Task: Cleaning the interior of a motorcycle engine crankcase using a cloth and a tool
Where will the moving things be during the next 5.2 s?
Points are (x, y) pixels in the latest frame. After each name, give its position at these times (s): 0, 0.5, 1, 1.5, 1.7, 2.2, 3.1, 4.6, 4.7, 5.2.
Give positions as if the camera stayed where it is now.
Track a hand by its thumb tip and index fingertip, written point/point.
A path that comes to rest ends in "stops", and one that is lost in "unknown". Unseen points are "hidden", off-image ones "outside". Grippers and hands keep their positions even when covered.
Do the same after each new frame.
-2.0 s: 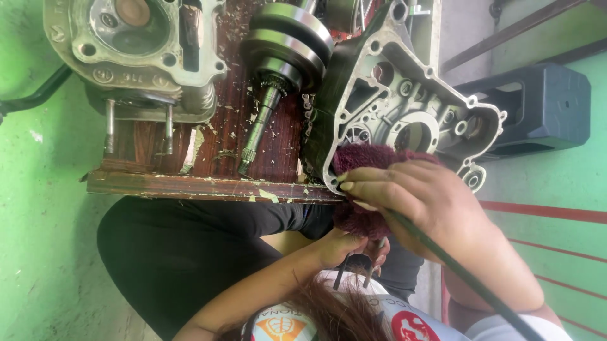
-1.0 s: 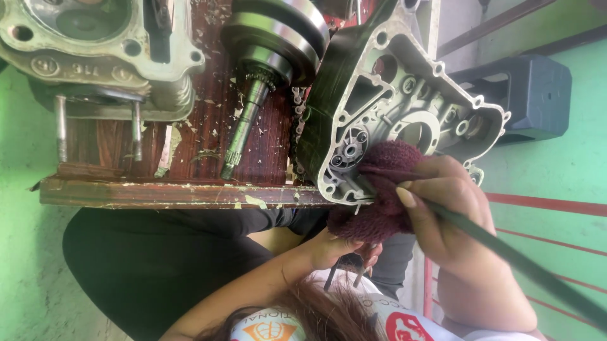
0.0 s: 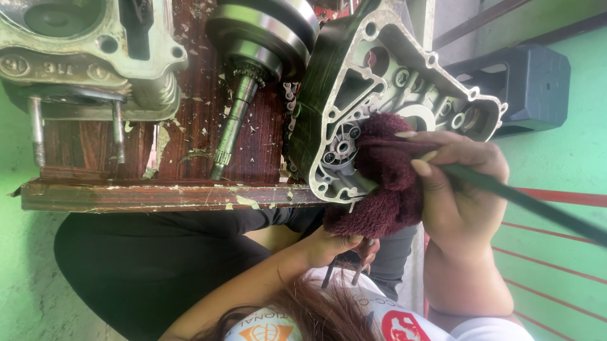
maroon cloth: (384, 178) (378, 188) (379, 187) (380, 183) (376, 190) (382, 184) (379, 179) (376, 185) (378, 187) (383, 190)
long black rod tool: (512, 196) (513, 220) (510, 238) (507, 263) (504, 273) (505, 274) (467, 270) (516, 219) (510, 234) (517, 190)
left hand: (360, 236)/(373, 242) (356, 241)/(371, 241) (357, 241)/(370, 241) (357, 243)/(371, 243) (354, 239)/(369, 241) (356, 242)/(367, 242) (357, 242)/(368, 243) (355, 245)/(366, 245) (355, 245)/(367, 247) (362, 243)/(361, 257)
right hand: (414, 167)/(447, 159) (406, 189)/(432, 184) (403, 188)/(425, 189) (407, 179)/(428, 190) (400, 205)/(413, 209) (415, 185)/(416, 201) (389, 186)/(387, 191) (413, 176)/(419, 167) (411, 182)/(422, 174) (419, 167)/(433, 167)

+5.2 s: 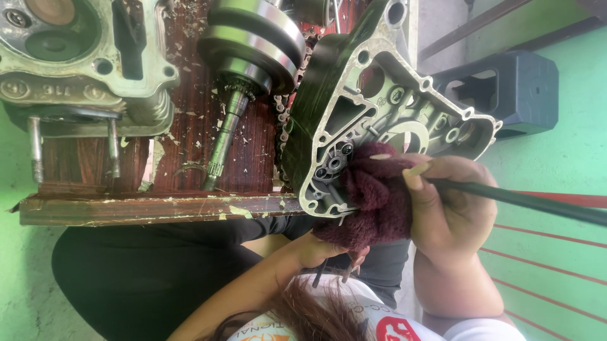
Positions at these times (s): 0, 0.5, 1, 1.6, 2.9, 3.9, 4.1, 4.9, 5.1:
maroon cloth: (375, 196) (373, 201) (360, 201) (350, 205) (350, 209) (350, 204) (343, 197) (375, 205) (358, 204)
long black rod tool: (503, 195) (494, 222) (478, 237) (446, 268) (449, 287) (472, 258) (442, 269) (479, 205) (467, 216)
left hand: (357, 248)/(356, 262) (351, 247)/(359, 249) (353, 251)/(362, 251) (350, 255)/(355, 260) (350, 251)/(362, 250) (353, 253)/(362, 249) (349, 257)/(358, 256) (348, 255)/(359, 251) (349, 259)/(357, 257)
right hand: (409, 174)/(423, 173) (414, 194)/(442, 180) (388, 232)/(411, 207) (354, 215)/(369, 218) (352, 228)/(374, 223) (366, 235)/(379, 221) (337, 219)/(360, 218) (409, 194)/(441, 190) (388, 202)/(421, 194)

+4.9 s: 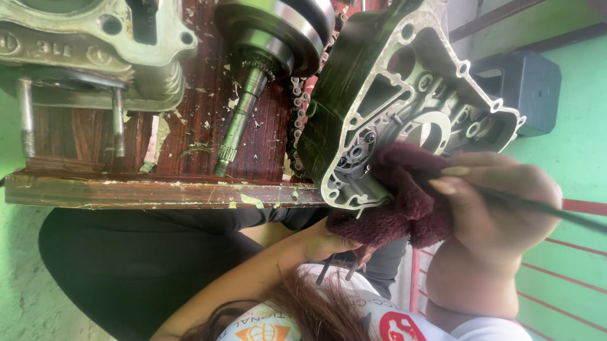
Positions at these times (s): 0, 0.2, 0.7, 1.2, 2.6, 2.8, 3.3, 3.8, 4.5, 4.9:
maroon cloth: (400, 196) (386, 193) (397, 187) (405, 180) (391, 183) (384, 186) (381, 188) (385, 185) (391, 180) (384, 189)
long black rod tool: (517, 202) (508, 213) (504, 165) (513, 159) (490, 160) (487, 163) (483, 168) (486, 165) (498, 160) (481, 176)
left hand: (360, 246)/(370, 243) (361, 250)/(368, 248) (357, 251)/(371, 245) (363, 249)/(370, 255) (364, 249)/(373, 252) stops
right hand: (439, 186)/(475, 184) (420, 193)/(455, 187) (443, 156)/(475, 153) (475, 140)/(497, 146) (437, 161)/(470, 146) (423, 163)/(453, 150) (423, 169)/(447, 156) (431, 166)/(460, 149) (451, 139)/(474, 152) (433, 160)/(462, 159)

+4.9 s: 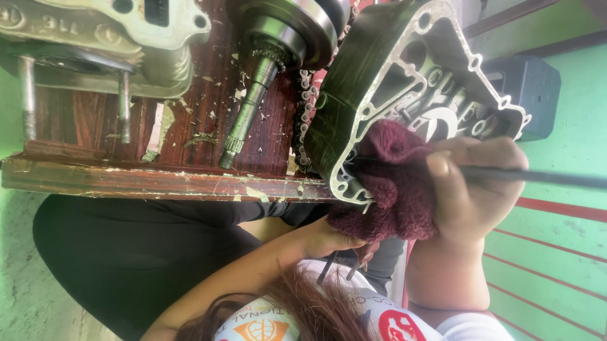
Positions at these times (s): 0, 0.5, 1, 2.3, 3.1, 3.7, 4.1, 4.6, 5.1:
metal crankcase half: (415, 102) (413, 100) (413, 98) (409, 91) (414, 90) (418, 94) (413, 91) (418, 89) (410, 85)
maroon cloth: (393, 185) (419, 181) (420, 165) (508, 164) (425, 187) (394, 198) (402, 190) (386, 193) (381, 192)
long black rod tool: (493, 174) (526, 168) (528, 165) hidden (570, 170) (522, 166) (526, 164) (509, 156) (506, 136)
right hand: (445, 157)/(475, 157) (525, 139)/(535, 148) (484, 124)/(518, 124) (565, 123)/(591, 133) (544, 152)/(544, 143) (430, 171)/(430, 164) (477, 157)/(482, 143) (436, 154)/(436, 134) (429, 128)/(442, 116)

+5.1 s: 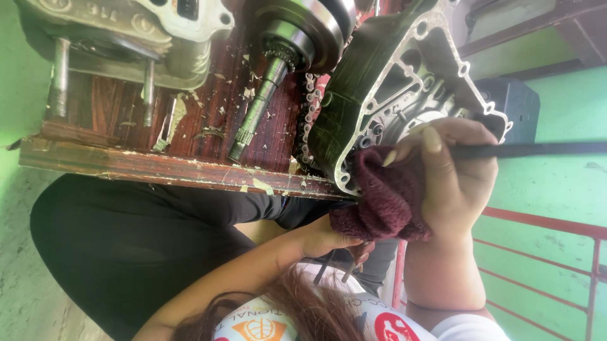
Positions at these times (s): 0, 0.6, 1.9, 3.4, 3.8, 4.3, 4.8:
maroon cloth: (384, 197) (403, 185) (425, 175) (411, 177) (416, 181) (418, 176) (411, 173)
long black rod tool: (498, 151) (510, 122) (540, 163) (531, 211) (542, 188) (539, 203) (535, 197)
right hand: (430, 141)/(442, 131) (456, 114)/(461, 107) (523, 130)/(515, 123) (479, 161)/(468, 147) (500, 157)/(503, 144) (497, 149)/(491, 141) (482, 132)/(476, 125)

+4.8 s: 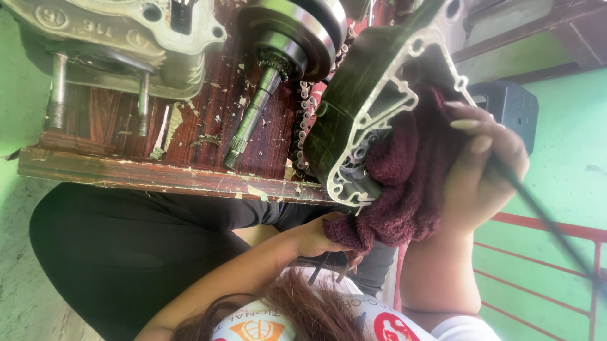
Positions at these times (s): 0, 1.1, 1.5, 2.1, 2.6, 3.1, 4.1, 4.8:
metal crankcase half: (400, 112) (400, 112) (396, 110) (400, 117) (401, 117) (402, 120) (401, 120) (399, 127)
maroon cloth: (408, 178) (403, 178) (392, 177) (393, 182) (388, 187) (390, 192) (394, 189) (402, 191)
long black rod tool: (531, 204) (537, 220) (501, 232) (479, 248) (469, 246) (467, 251) (486, 248) (531, 262)
left hand: (357, 251)/(360, 252) (353, 249)/(360, 246) (354, 249)/(360, 246) (352, 248)/(358, 245) (353, 247)/(360, 242) (351, 246)/(361, 235) (351, 245)/(361, 233) (350, 247)/(357, 242)
right hand: (478, 138)/(472, 131) (476, 158)/(462, 142) (431, 130)/(435, 124) (434, 151)/(428, 156) (426, 143)/(417, 147) (421, 141)/(418, 147) (437, 139)/(432, 143) (464, 151)/(447, 154)

